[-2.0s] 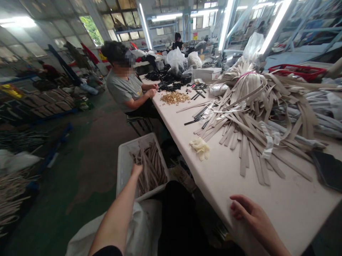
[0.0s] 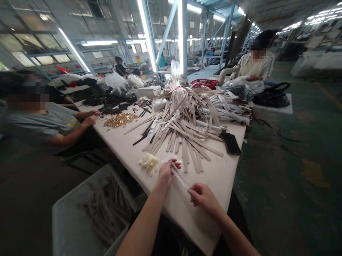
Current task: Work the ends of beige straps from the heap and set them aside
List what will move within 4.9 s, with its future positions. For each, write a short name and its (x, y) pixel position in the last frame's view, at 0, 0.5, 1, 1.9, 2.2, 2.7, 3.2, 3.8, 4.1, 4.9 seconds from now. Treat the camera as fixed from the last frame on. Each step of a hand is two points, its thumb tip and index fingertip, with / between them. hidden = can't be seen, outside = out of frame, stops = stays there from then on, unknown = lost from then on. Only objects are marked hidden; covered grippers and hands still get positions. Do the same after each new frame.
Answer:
clear plastic sleeve: (181, 177) (181, 176) (180, 174) (173, 158) (170, 160) (167, 161) stops
beige strap: hidden hidden hidden hidden (184, 154) (184, 154) (183, 151) (185, 162) (184, 159) (184, 163)
left hand: (172, 159)/(175, 160) (162, 148)/(165, 151) (155, 142)/(154, 149) (152, 132)/(148, 132) (178, 173)/(179, 179) (178, 174)/(180, 176) (174, 170)/(175, 174) (175, 173)/(175, 174) (174, 174)/(174, 177) (175, 176)/(177, 180)
right hand: (188, 190)/(190, 195) (205, 202)/(208, 207) (219, 201)/(214, 196) (200, 183)/(200, 186) (186, 180)/(183, 182) (178, 176)/(175, 180) (183, 167)/(187, 161) (183, 184)/(180, 180) (180, 178)/(180, 178) (176, 179)/(176, 183)

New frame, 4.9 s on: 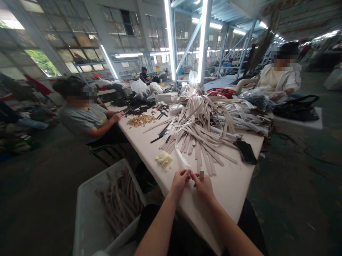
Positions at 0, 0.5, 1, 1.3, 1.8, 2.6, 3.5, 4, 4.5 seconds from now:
beige strap: (200, 161) (200, 160) (200, 159) (200, 159) (199, 163) (199, 167) (195, 179) stops
left hand: (191, 171)/(192, 175) (191, 171)/(192, 174) (192, 172)/(193, 174) (191, 171)/(192, 174) (188, 167)/(188, 169) (191, 169)/(191, 172) stops
right hand: (191, 173)/(191, 178) (192, 173)/(191, 178) (193, 172)/(191, 177) (191, 172)/(192, 178) (195, 175)/(192, 180) (190, 173)/(189, 181) (192, 180)/(192, 187) (192, 181)/(193, 187) (196, 182)/(196, 187)

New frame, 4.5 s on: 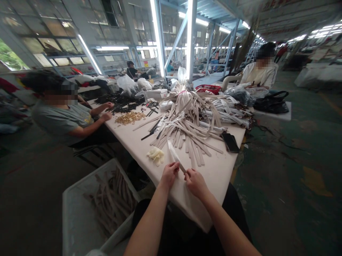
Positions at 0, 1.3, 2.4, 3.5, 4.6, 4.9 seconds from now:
clear plastic sleeve: (172, 151) (173, 153) (169, 148) (167, 143) stops
beige strap: (183, 169) (183, 165) (179, 157) (179, 154) (171, 147) (170, 146)
left hand: (180, 164)/(179, 166) (184, 164)/(186, 165) (187, 162)/(189, 164) (185, 157)/(187, 160) (188, 160)/(190, 162) (187, 160)/(189, 161)
right hand: (186, 173)/(185, 177) (189, 170)/(187, 175) (188, 167)/(185, 172) (191, 166)/(187, 167) (193, 166)/(190, 165) (192, 166)/(190, 166)

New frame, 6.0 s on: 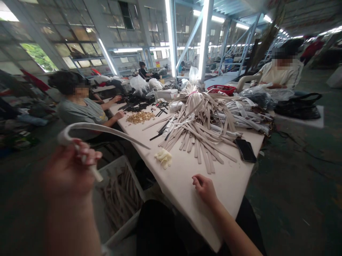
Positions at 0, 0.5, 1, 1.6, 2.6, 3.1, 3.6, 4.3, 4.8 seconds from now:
clear plastic sleeve: (99, 127) (73, 204) hidden hidden hidden hidden hidden hidden hidden
beige strap: (99, 127) (73, 204) hidden hidden hidden hidden hidden hidden hidden
clear plastic sleeve: (169, 128) (169, 128) (169, 128) (171, 124) (192, 163) (193, 168) (190, 164) (187, 147) (189, 157)
left hand: (92, 141)/(97, 140) (70, 171)/(72, 175) unknown
right hand: (194, 178)/(192, 182) (191, 180)/(191, 182) (190, 179)/(189, 181) (193, 173)/(190, 176) (192, 169)/(190, 164) (195, 169)/(194, 163) (207, 162)/(208, 159) (223, 160)/(222, 162) (227, 161)/(226, 163)

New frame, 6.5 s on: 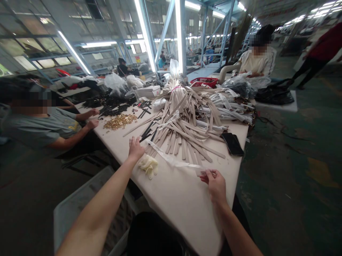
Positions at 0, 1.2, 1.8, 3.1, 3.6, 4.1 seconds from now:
clear plastic sleeve: (171, 160) (160, 156) (158, 157) (160, 159) stops
beige strap: (191, 148) (188, 150) (185, 151) (189, 155) (193, 156) (194, 159)
left hand: (143, 146)/(141, 138) (177, 169)/(177, 171) (178, 171)/(176, 172) (179, 173)/(179, 175) (179, 173)/(180, 173) (176, 171)/(176, 175)
right hand: (206, 169)/(207, 172) (186, 163)/(187, 165) (190, 167)/(188, 163) (180, 173)/(180, 173) (180, 174)/(181, 177) (182, 178)/(183, 176)

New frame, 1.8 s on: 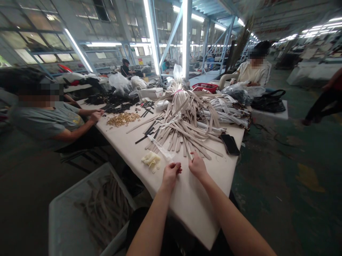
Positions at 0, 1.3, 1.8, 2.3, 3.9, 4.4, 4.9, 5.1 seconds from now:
beige strap: (188, 147) (192, 150) (195, 151) (196, 153) hidden (213, 166) (214, 167) (212, 171)
right hand: (192, 161)/(190, 158) (183, 165)/(183, 166) (183, 166)/(183, 170) (184, 170)/(186, 169) unknown

